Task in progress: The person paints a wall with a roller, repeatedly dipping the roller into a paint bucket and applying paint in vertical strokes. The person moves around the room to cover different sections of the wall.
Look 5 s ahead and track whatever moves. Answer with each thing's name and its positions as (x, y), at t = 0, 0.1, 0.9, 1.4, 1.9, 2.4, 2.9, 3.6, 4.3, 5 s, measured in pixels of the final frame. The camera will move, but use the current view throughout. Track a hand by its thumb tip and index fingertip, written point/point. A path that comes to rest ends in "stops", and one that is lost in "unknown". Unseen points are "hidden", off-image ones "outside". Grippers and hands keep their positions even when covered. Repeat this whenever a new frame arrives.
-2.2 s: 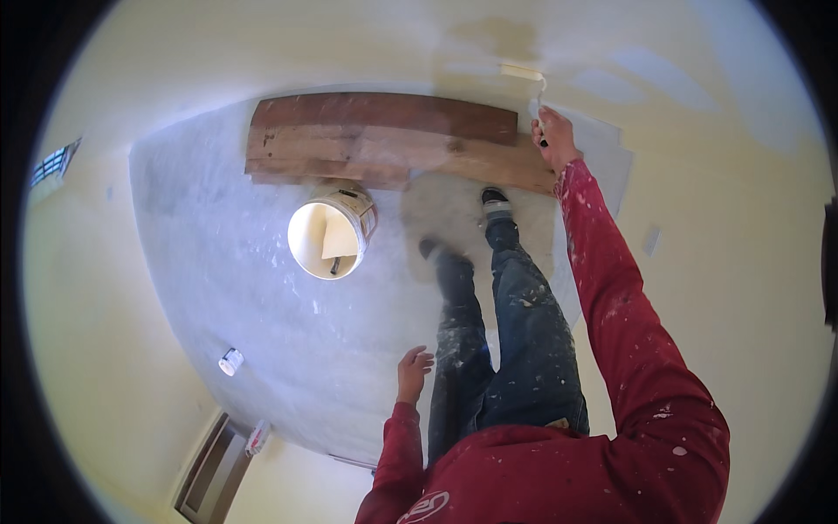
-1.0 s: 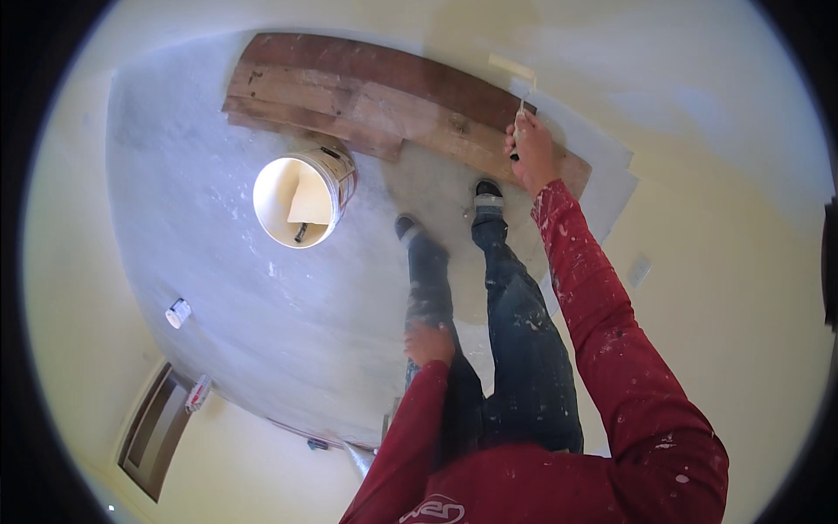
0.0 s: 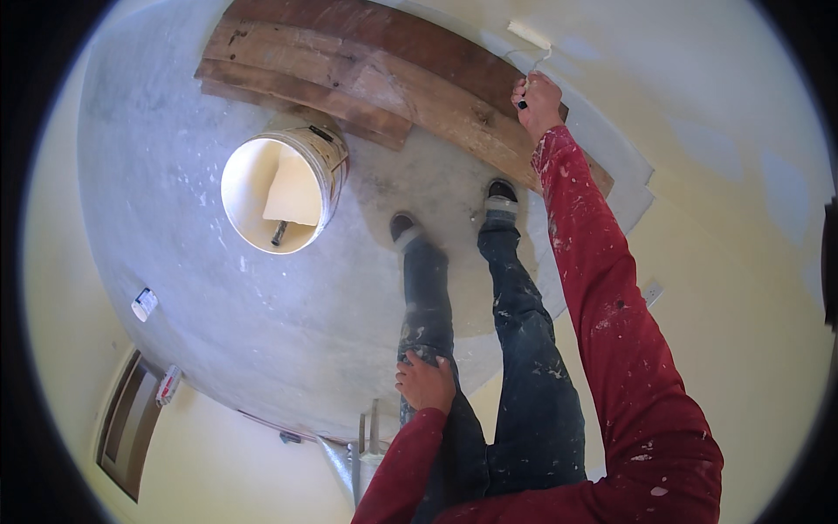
small paint roller: (537, 62) (539, 58) (582, 77) (588, 85) (582, 90) (579, 91) (578, 83) (587, 76) (552, 69) (550, 58)
right hand: (529, 71)/(528, 69) (534, 71)/(532, 68) (569, 95)/(566, 89) (578, 104)/(575, 101) (582, 105)/(578, 100) (577, 105)/(574, 102) (575, 96)/(572, 92) (583, 95)/(580, 92) (549, 78)/(548, 76) (544, 71)/(543, 69)

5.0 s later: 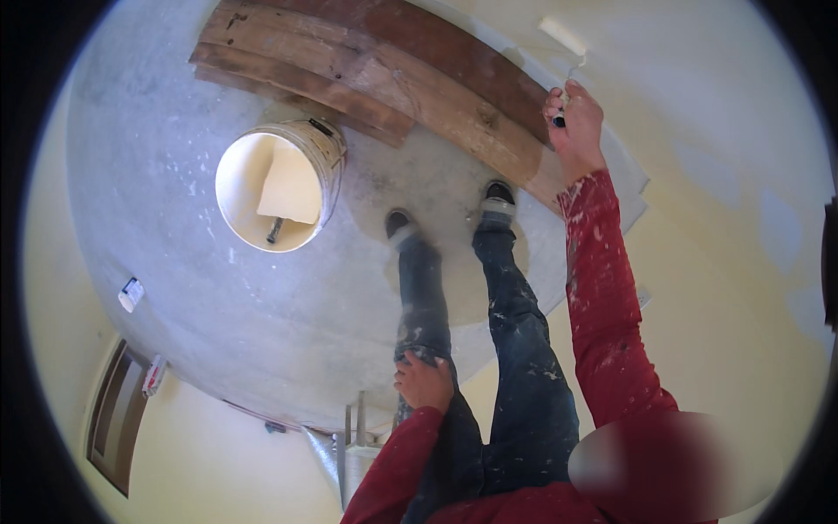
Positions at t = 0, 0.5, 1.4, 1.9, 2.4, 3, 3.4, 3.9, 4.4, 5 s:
small paint roller: (572, 71) (567, 108) (566, 93) (581, 107) (600, 122) (611, 122) (589, 104) (574, 83) (563, 77) (587, 75)
right hand: (565, 84)/(564, 81) (560, 123)/(555, 121) (564, 102)/(562, 100) (578, 118)/(576, 114) (600, 140)/(597, 134) (607, 145)/(604, 138) (585, 118)/(582, 112) (570, 96)/(567, 94) (557, 89)/(554, 87) (586, 100)/(581, 90)

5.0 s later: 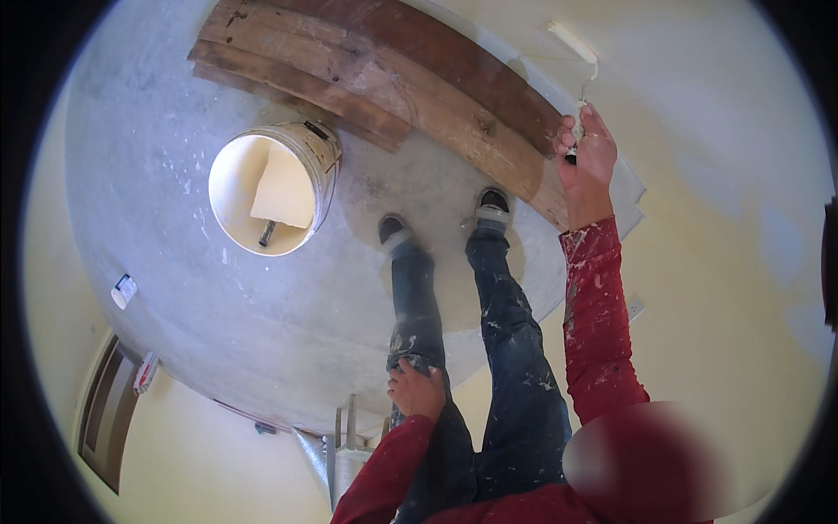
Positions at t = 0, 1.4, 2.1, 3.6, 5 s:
small paint roller: (585, 84) (605, 115) (572, 117) (548, 114) (305, 186)
left hand: (432, 371)/(402, 365) (429, 371)/(398, 363) (431, 371)/(401, 364) (434, 370)/(408, 369) (409, 375)/(390, 380)
right hand: (583, 109)/(578, 99) (597, 139)/(594, 129) (569, 125)/(566, 123) (546, 148)/(537, 139) (312, 193)/(314, 188)

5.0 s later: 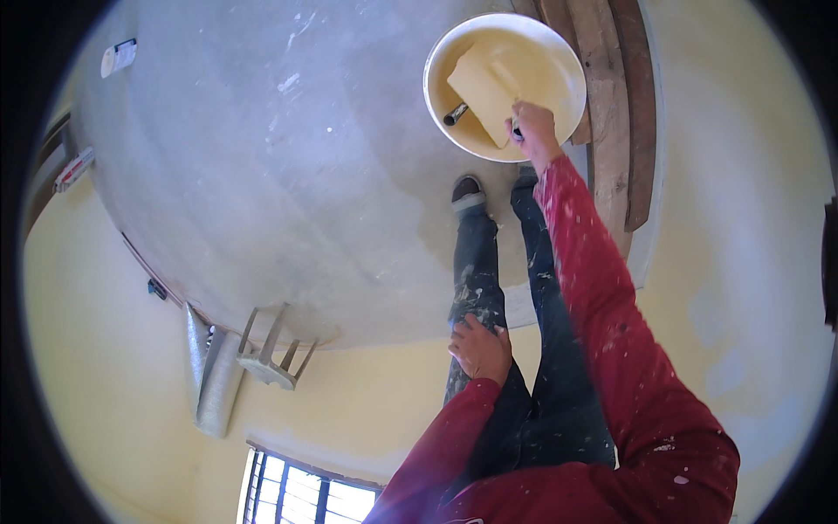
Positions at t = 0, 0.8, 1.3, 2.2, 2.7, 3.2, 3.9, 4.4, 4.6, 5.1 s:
small paint roller: (511, 92) (557, 82) (549, 106) (671, 431) (700, 465) (712, 439) (707, 449) (705, 432) (702, 426) (700, 461)
left hand: (497, 329)/(472, 323) (510, 315)/(484, 304) (503, 317)/(478, 306) (373, 256)/(371, 237) (530, 320)/(532, 300) (482, 345)/(481, 334) (509, 344)/(509, 331) (509, 360)/(514, 349) (499, 358)/(496, 345) (510, 328)/(507, 315)
right hand: (512, 104)/(516, 102) (555, 89)/(555, 88) (541, 112)/(536, 113) (643, 446)/(648, 429) (678, 467)/(684, 455) (692, 440)/(698, 430) (687, 450)/(694, 439) (685, 433)/(691, 423) (682, 428)/(687, 418) (681, 461)/(688, 451)

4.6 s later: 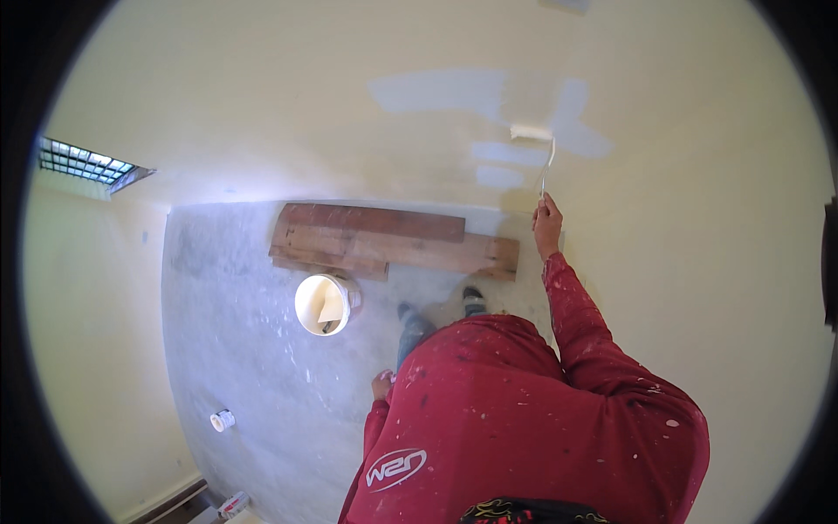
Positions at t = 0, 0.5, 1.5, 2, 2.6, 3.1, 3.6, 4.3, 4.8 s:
small paint roller: (549, 162) (585, 140) (580, 135) (557, 146) (550, 108) (534, 150) (528, 127) (518, 109) (511, 131)
left hand: (388, 372)/(390, 370) (405, 361)/(407, 359) (400, 373)/(401, 369) (402, 374)/(402, 370) (406, 374)/(407, 368) (407, 378)/(409, 374) (409, 378)/(410, 372) (407, 381)/(407, 375) (404, 383)/(407, 380)
right hand: (541, 200)/(540, 192) (576, 182)/(574, 171) (564, 181)/(563, 168) (544, 190)/(541, 178) (534, 158)/(535, 146) (523, 194)/(522, 184) (516, 173)/(514, 163) (502, 161)/(504, 150) (497, 179)/(495, 170)

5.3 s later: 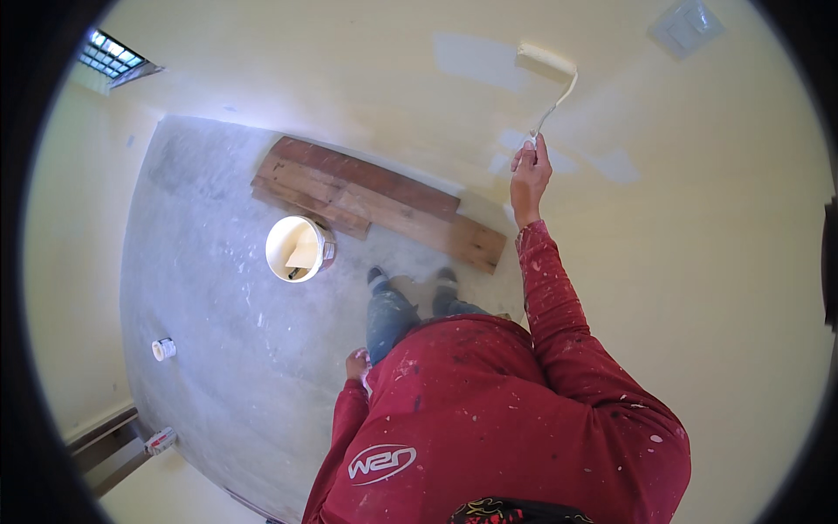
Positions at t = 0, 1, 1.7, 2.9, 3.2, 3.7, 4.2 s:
small paint roller: (559, 101) (538, 93) (551, 112) (477, 75) (537, 94) (494, 85) (543, 85)
left hand: (366, 350)/(367, 345) (364, 351)/(367, 346) (346, 337)/(349, 334) (339, 329)/(341, 326) (347, 349)/(346, 343) (334, 337)/(336, 334) (338, 338)/(339, 332)
right hand: (527, 146)/(530, 132) (508, 142)/(510, 130) (558, 163)/(560, 147) (510, 116)/(505, 101) (566, 145)/(561, 128) (529, 128)/(522, 110) (570, 137)/(568, 121)

